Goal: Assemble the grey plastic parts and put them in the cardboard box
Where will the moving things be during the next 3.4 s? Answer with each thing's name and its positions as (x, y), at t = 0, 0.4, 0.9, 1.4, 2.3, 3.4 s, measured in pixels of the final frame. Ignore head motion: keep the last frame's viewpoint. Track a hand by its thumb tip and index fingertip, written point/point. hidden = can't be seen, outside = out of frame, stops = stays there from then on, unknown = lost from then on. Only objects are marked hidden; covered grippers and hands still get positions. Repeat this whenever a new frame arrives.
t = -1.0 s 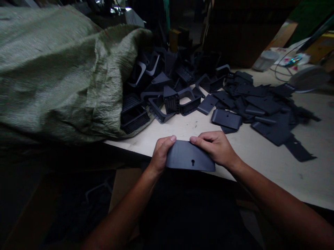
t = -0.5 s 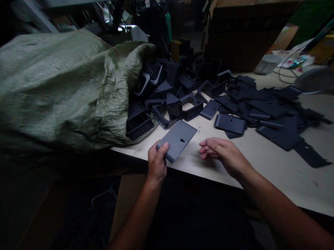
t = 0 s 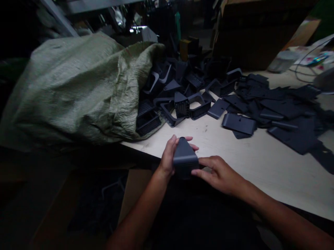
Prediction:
grey plastic bracket with fitted cover: (185, 158) (190, 165) (177, 151) (194, 135) (188, 161) (232, 191)
left hand: (178, 138)/(189, 141) (187, 143)/(186, 143) (164, 132)/(167, 128) (163, 131)/(167, 133) (175, 133)/(180, 140) (217, 204)/(210, 201)

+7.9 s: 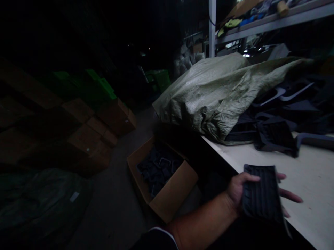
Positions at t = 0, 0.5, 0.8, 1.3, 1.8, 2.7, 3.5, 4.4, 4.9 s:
grey ribbed plastic bracket: (262, 196) (265, 192) (266, 190) (255, 192) (271, 192) (279, 188) (306, 203) outside (310, 165)
grey keyhole cover plate: hidden hidden hidden outside (297, 202) (295, 204) (315, 214) outside (316, 165)

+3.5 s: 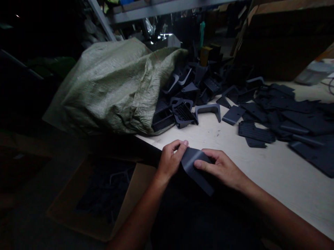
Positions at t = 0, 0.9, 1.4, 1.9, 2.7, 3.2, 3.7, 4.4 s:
grey ribbed plastic bracket: (193, 167) (204, 156) (194, 136) (189, 147) (176, 178) hidden hidden hidden
grey keyhole cover plate: (197, 172) (207, 152) (196, 134) (191, 152) (179, 178) hidden hidden hidden
left hand: (188, 140)/(190, 149) (194, 135)/(190, 145) (187, 133)/(189, 141) (190, 131)/(194, 131) (165, 159)/(173, 162) (96, 189)/(105, 181) (142, 184)/(147, 181) (151, 145)/(158, 146)
right hand: (195, 162)/(194, 165) (200, 133)/(212, 145) (206, 133)/(200, 140) (196, 155)/(194, 158) (180, 171)/(177, 175) (190, 161)/(186, 159) (202, 150)/(202, 151) (188, 121)/(189, 114)

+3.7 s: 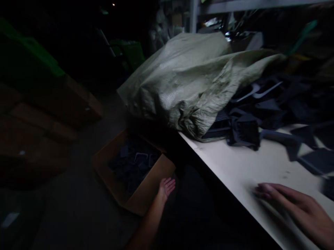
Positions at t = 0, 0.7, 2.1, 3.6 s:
grey ribbed plastic bracket: (245, 133) (242, 133) (292, 161) (259, 147)
left hand: (166, 178)/(170, 178) (204, 153)/(207, 156) (299, 166)/(278, 155) (259, 150)/(270, 141)
right hand: (268, 190)/(260, 188) (250, 143)/(252, 135) (297, 179)/(287, 172) (319, 186)/(298, 175)

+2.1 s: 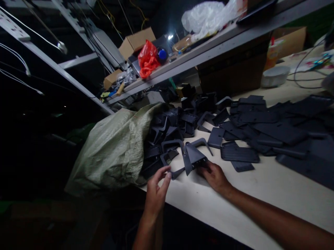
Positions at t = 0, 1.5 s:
grey ribbed plastic bracket: (194, 157) (161, 169)
left hand: (170, 172)/(170, 167) (157, 173)/(158, 164)

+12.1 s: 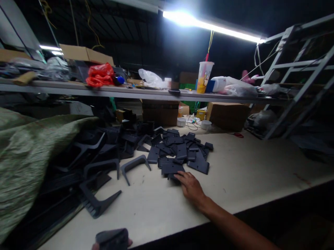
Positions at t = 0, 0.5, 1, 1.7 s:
grey keyhole cover plate: (175, 178) (170, 195) (169, 194) (130, 246)
right hand: (184, 185)/(173, 177) (176, 214)/(167, 194) (175, 207)/(169, 188) outside/(125, 235)

